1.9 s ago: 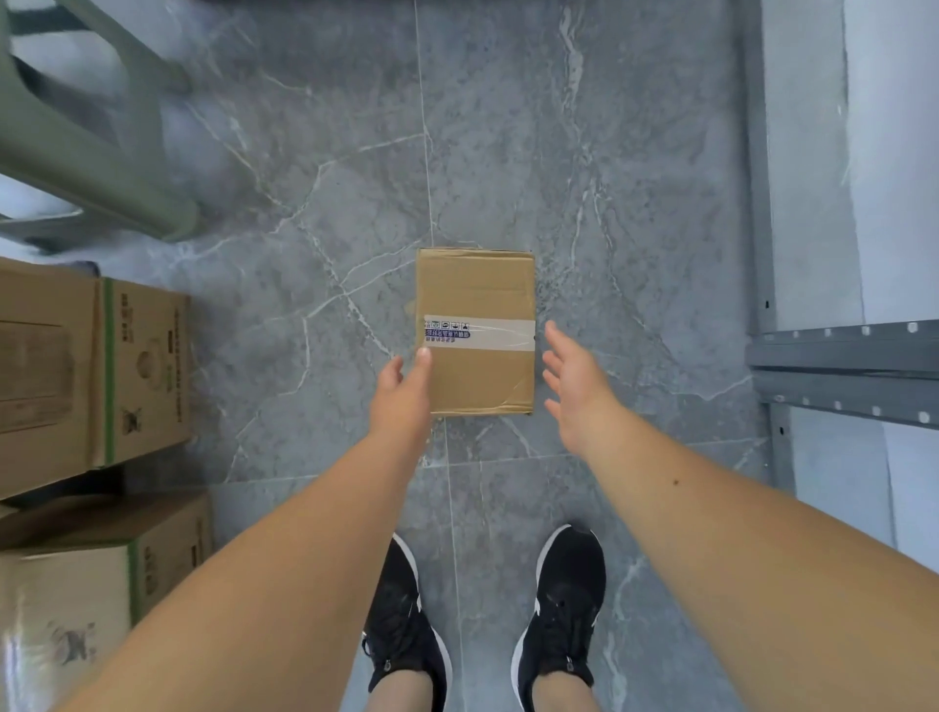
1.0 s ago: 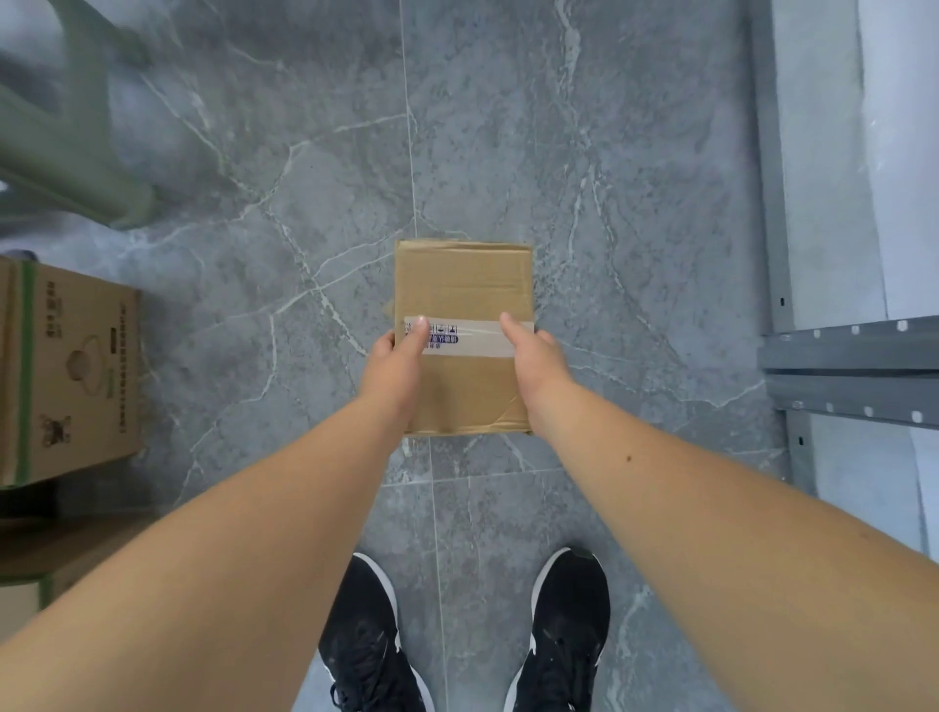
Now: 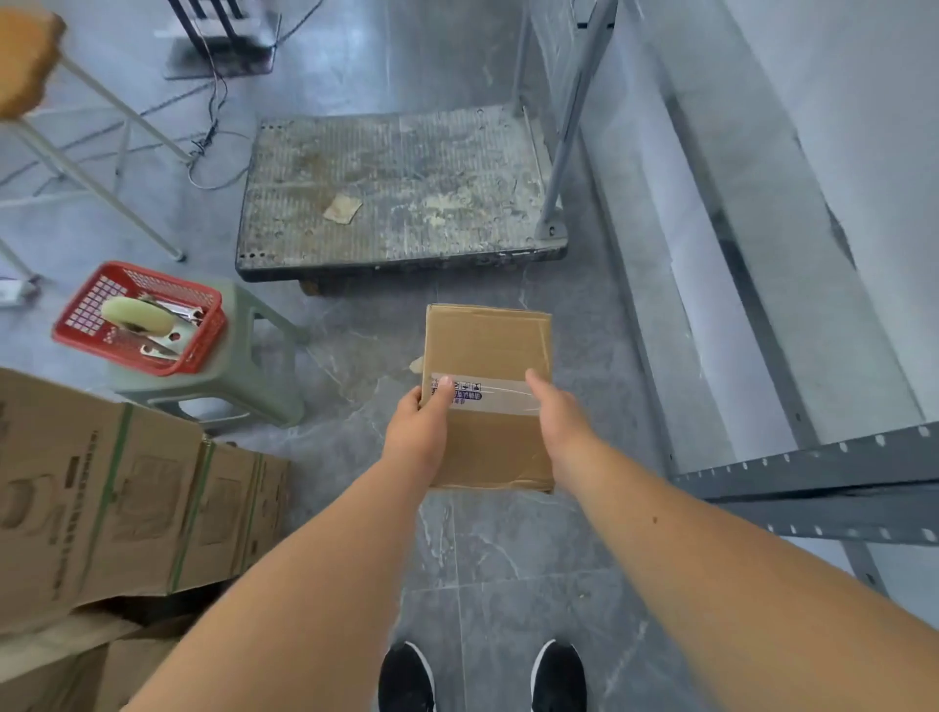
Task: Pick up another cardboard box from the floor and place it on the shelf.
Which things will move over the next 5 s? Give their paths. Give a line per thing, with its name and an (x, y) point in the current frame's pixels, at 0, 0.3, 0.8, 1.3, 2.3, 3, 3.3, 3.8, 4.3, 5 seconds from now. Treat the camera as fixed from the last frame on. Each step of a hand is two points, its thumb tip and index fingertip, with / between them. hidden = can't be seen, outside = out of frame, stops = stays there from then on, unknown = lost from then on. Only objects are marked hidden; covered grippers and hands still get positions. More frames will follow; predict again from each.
small cardboard box with shipping label and 济南 note: (489, 396) (495, 256) hidden hidden hidden hidden hidden hidden hidden hidden
left hand: (442, 374)/(432, 383) (424, 214)/(399, 238) unknown
right hand: (522, 363)/(530, 388) (542, 194)/(555, 251) unknown

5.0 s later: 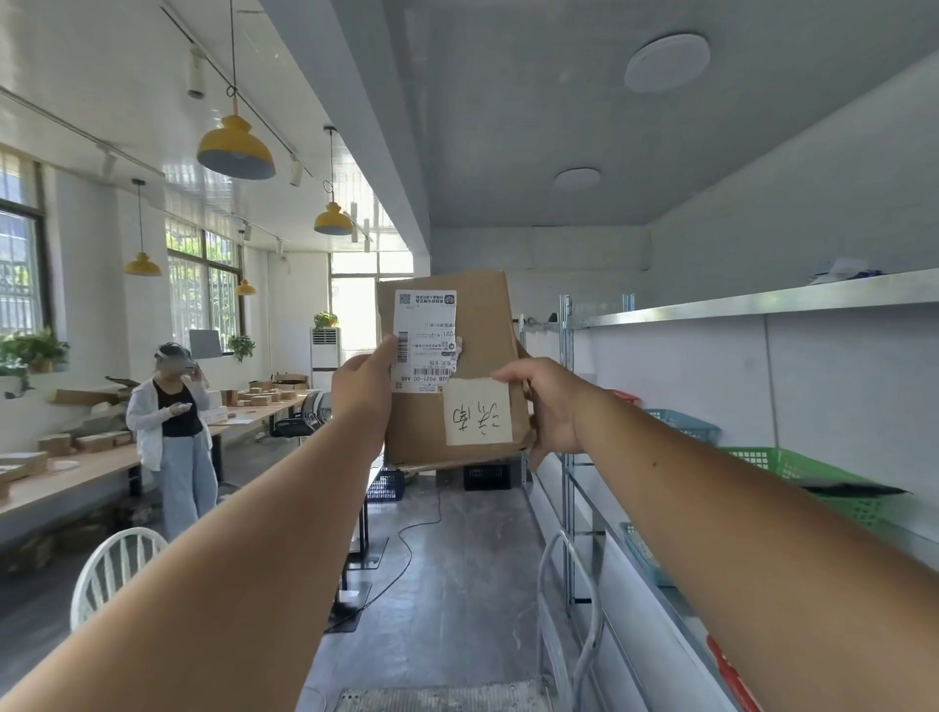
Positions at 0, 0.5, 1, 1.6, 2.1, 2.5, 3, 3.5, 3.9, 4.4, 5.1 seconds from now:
small cardboard box with shipping label and 济南 note: (452, 368) (463, 364) (467, 373) (478, 381) (481, 357) (474, 349) (482, 356) (500, 362) (515, 337) (492, 326) (465, 322)
left hand: (389, 341)/(401, 363) (405, 327)/(404, 328) (418, 334)/(407, 331) (389, 312)/(389, 336) (381, 381)/(408, 375) (379, 404)/(401, 377) (362, 350)/(377, 355) (442, 328)/(397, 303) (414, 349)/(437, 369) (425, 377)/(447, 379) (394, 324)/(439, 339)
right hand: (490, 382)/(484, 392) (474, 403)/(498, 385) (476, 443)/(498, 384) (507, 427)/(542, 400) (511, 396)/(530, 362) (515, 393)/(529, 360) (525, 400)/(535, 373) (563, 377)/(563, 368) (560, 301)/(535, 315) (572, 311)/(515, 335) (546, 311)/(499, 329)

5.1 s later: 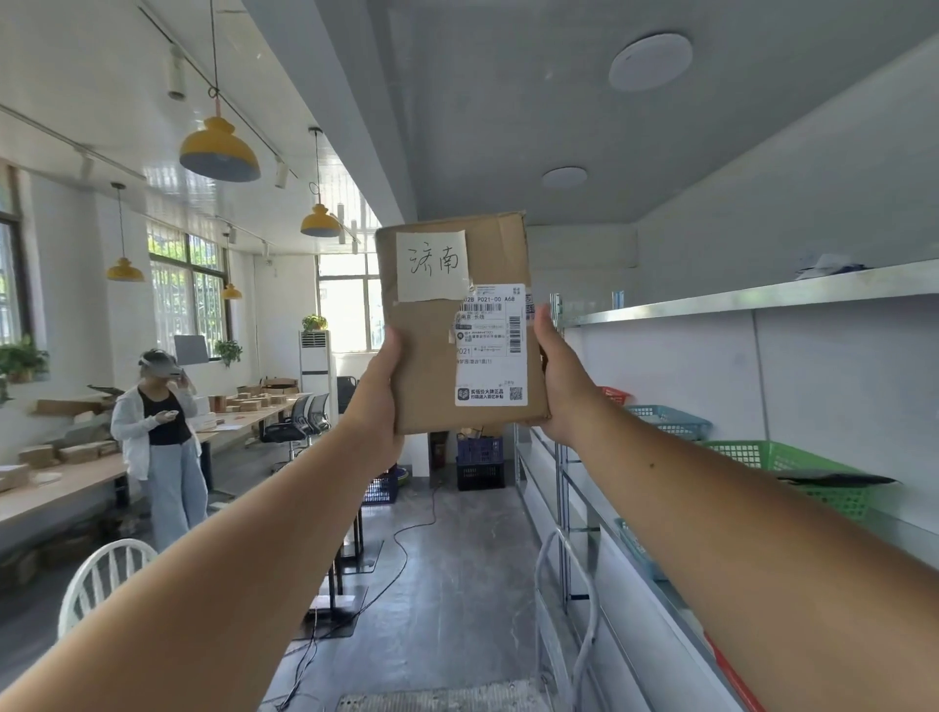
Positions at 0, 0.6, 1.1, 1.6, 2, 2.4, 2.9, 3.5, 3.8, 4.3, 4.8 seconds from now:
small cardboard box with shipping label and 济南 note: (462, 323) (479, 342) (534, 365) (582, 377) (700, 409) outside outside hidden hidden hidden hidden
left hand: (391, 326)/(436, 341) (424, 342)/(439, 347) (486, 377)/(493, 365) (527, 379)/(546, 372) (628, 406)/(655, 390) (912, 454)/(937, 433) outside unknown
right hand: (543, 310)/(496, 330) (546, 328)/(506, 340) (596, 349)/(557, 365) (646, 364)/(610, 380) (794, 403)/(744, 419) outside unknown

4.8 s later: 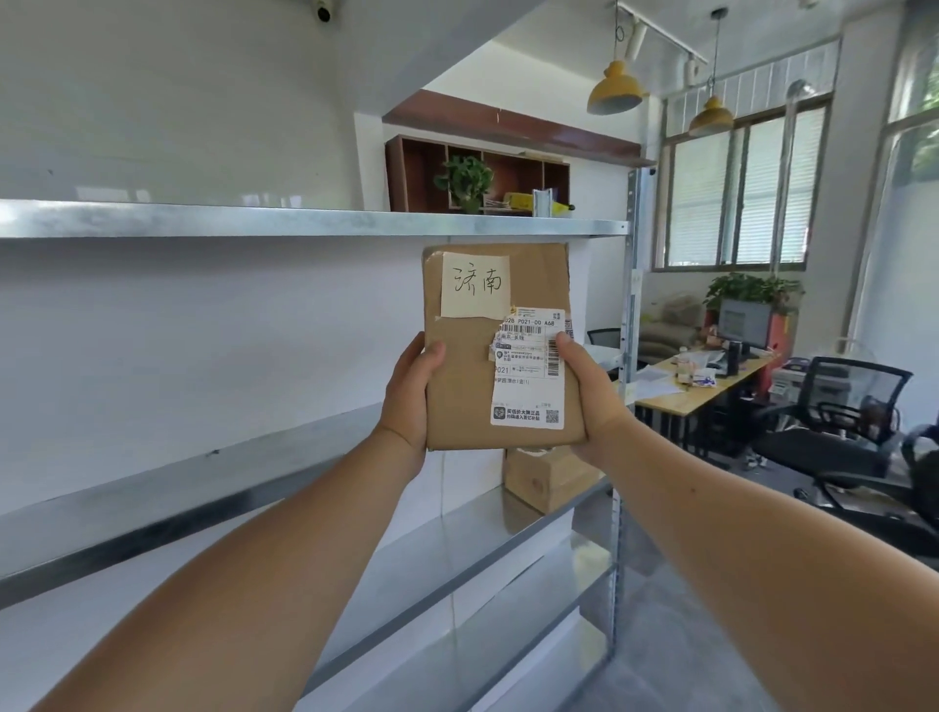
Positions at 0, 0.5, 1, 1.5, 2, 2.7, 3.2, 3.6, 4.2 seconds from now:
small cardboard box with shipping label and 济南 note: (502, 346) (564, 344) (572, 325) (592, 316) (628, 302) (624, 296) (632, 305) (617, 311) (597, 335)
left hand: (442, 341)/(454, 333) (517, 337)/(520, 334) (535, 322)/(537, 320) (566, 313)/(562, 312) (614, 298)/(597, 298) (613, 294)/(592, 295) (633, 301)/(594, 316) (605, 305)/(595, 315) (561, 318)/(566, 337)
right hand: (555, 341)/(523, 355) (611, 339)/(582, 351) (607, 320)/(587, 330) (623, 311)/(606, 320) (654, 296)/(636, 302) (646, 292)/(635, 295) (651, 297)/(639, 303) (636, 299)/(625, 308) (618, 314)/(602, 339)

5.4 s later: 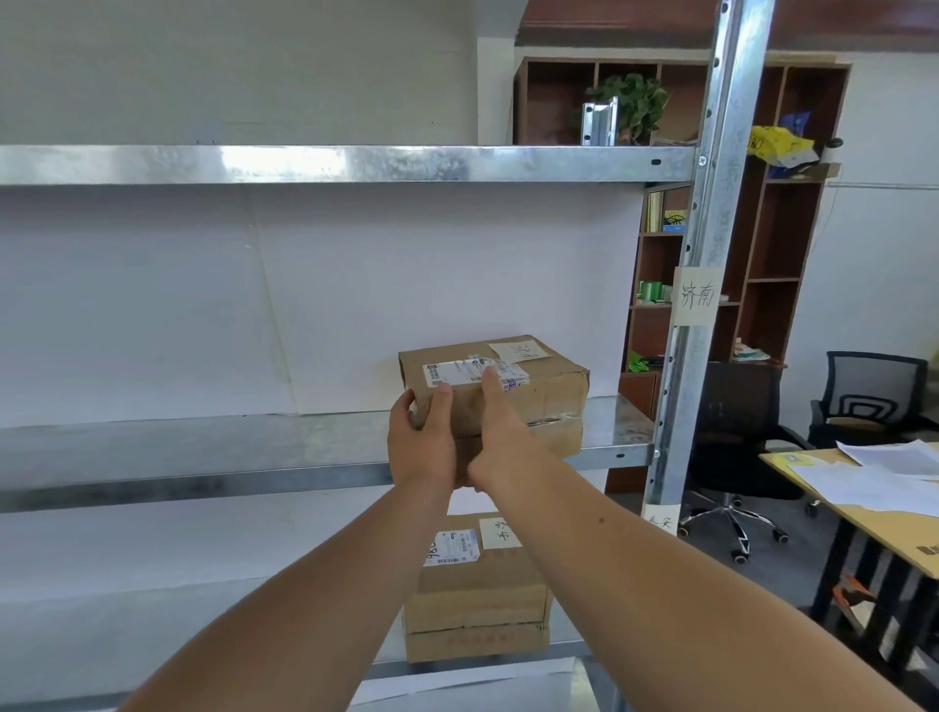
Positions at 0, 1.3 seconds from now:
left hand: (443, 381)/(418, 385) (415, 357)/(392, 375)
right hand: (465, 361)/(475, 415) (525, 375)/(585, 387)

